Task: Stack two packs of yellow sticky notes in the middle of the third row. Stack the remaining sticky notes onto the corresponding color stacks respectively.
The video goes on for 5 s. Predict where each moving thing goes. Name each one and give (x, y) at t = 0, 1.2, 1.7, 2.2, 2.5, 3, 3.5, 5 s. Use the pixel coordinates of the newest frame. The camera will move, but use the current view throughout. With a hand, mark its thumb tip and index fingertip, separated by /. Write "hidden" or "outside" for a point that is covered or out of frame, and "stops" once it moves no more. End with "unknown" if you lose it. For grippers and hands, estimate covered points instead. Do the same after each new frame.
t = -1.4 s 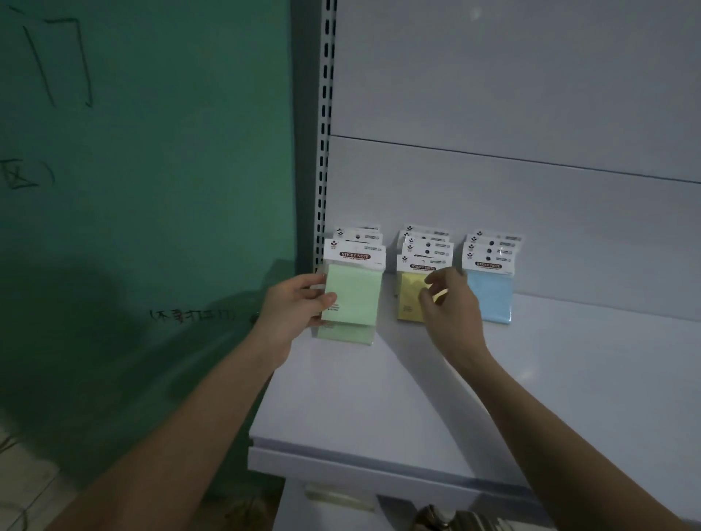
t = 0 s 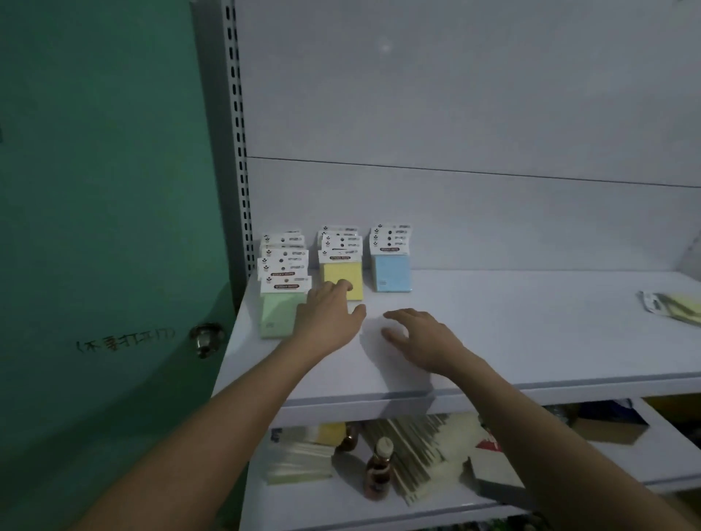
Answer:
yellow sticky note pack: hidden hidden (691, 314) (700, 318) outside (675, 314) (556, 376) (341, 284)
yellow sticky note pack: (681, 303) (681, 303) (663, 305) (673, 308) (678, 300) (647, 295) (555, 324) (377, 264)
left hand: (362, 302)/(349, 286) (633, 312)/(600, 304) (671, 308)/(637, 305) (691, 312)/(662, 304) (696, 316)/(681, 311) (659, 322)/(651, 318) (539, 384)/(519, 379) (331, 279)/(321, 269)
right hand: (385, 325)/(385, 312) (677, 298)/(664, 292) (683, 288)/(694, 287) (694, 301)/(686, 293) outside/(680, 287) (670, 296)/(658, 286) (576, 327)/(569, 309) (388, 268)/(388, 254)

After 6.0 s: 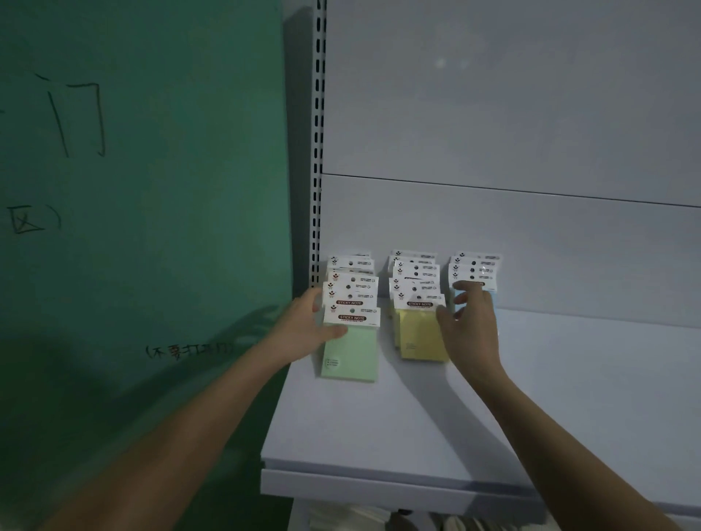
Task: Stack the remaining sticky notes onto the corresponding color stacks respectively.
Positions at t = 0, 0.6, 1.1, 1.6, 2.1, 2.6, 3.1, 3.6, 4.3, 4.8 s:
yellow sticky note pack: (422, 327) (422, 327) (422, 327) (422, 327) (422, 327) (422, 327) (422, 327) (425, 327) (419, 300) (414, 297)
stack of green sticky note packs: (350, 323) (351, 305) (350, 286) stops
stack of yellow sticky note packs: (417, 308) (417, 308) (417, 308) (417, 308) (417, 308) (417, 308) (417, 308) (420, 309) (414, 292) (410, 291)
left hand: (347, 327)/(332, 289) (347, 337)/(334, 286) (347, 313)/(338, 275) (345, 315)/(342, 272) (338, 293)/(343, 272) (342, 289)/(337, 262) (340, 280)/(320, 256) (405, 314)/(404, 291) (413, 321)/(394, 281) (409, 319)/(406, 287)
right hand: (439, 306)/(451, 286) (363, 341)/(370, 309) (364, 302)/(350, 289) (357, 313)/(359, 280) (360, 294)/(357, 284) (359, 296)/(366, 270) (371, 279)/(388, 257) (440, 291)/(438, 273) (433, 322)/(436, 294) (425, 320)/(426, 287)

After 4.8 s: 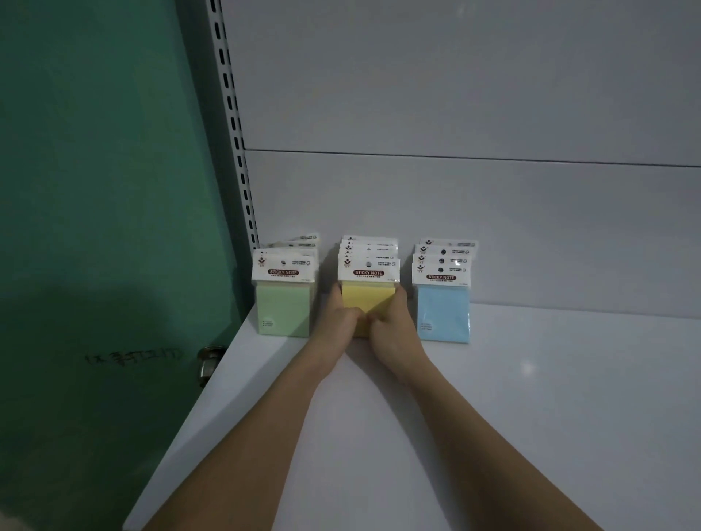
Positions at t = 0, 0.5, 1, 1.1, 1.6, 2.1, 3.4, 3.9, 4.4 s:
stack of blue sticky note packs: (444, 293) (444, 293) (444, 293) (444, 293) (444, 293) (444, 293) (440, 276) (442, 280) (446, 281)
left hand: (359, 324)/(360, 284) (354, 321)/(357, 277) (356, 304)/(356, 276) (354, 302)/(356, 278) (358, 321)/(358, 276) (361, 316)/(361, 278) (426, 312)/(415, 275) (432, 312)/(421, 284) (437, 301)/(419, 283)
right hand: (377, 324)/(381, 284) (376, 324)/(383, 279) (385, 305)/(382, 283) (388, 302)/(381, 288) (383, 313)/(379, 285) (373, 315)/(381, 280) (460, 308)/(460, 279) (456, 315)/(452, 283) (468, 308)/(462, 285)

